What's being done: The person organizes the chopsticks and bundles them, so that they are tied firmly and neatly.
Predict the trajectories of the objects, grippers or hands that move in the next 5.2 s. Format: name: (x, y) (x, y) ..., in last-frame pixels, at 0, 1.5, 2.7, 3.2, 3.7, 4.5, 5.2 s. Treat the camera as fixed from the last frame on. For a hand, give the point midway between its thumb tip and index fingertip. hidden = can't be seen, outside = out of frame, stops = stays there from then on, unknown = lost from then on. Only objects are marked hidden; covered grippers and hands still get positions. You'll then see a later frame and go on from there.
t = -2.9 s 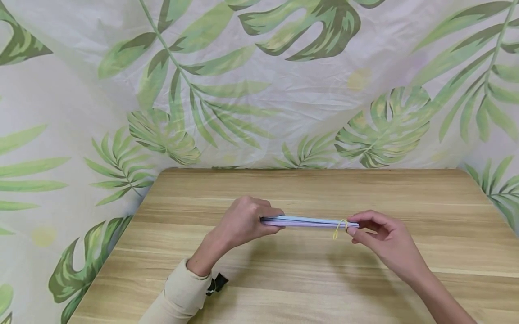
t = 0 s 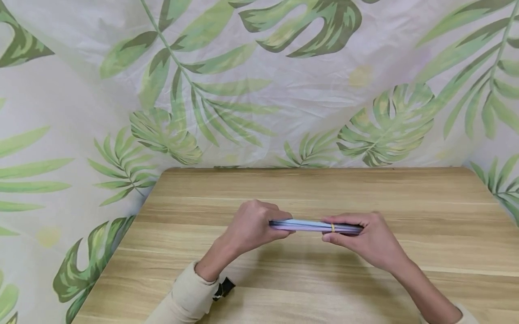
yellow rubber band: (333, 228) (327, 223) (326, 226) (327, 231) (327, 233) (323, 233) (321, 231)

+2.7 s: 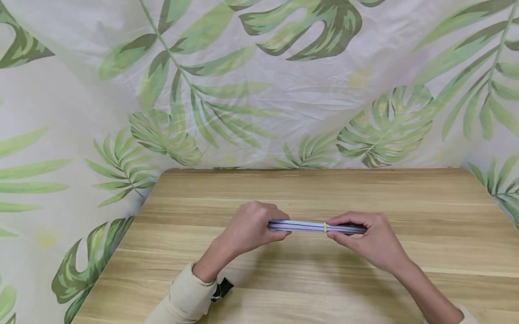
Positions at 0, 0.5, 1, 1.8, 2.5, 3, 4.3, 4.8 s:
bundle of pastel chopsticks: (312, 227) (312, 231) (312, 234) (313, 235) (313, 233) (313, 235) (319, 233) (317, 236)
yellow rubber band: (326, 228) (327, 233) (326, 235) (323, 235) (320, 233) (318, 236) stops
left hand: (279, 228) (282, 230) (287, 232) (289, 234) (290, 234) (290, 235) (276, 228) (267, 234)
right hand: (317, 230) (314, 233) (309, 235) (310, 236) (312, 236) (308, 237) (337, 236) (340, 241)

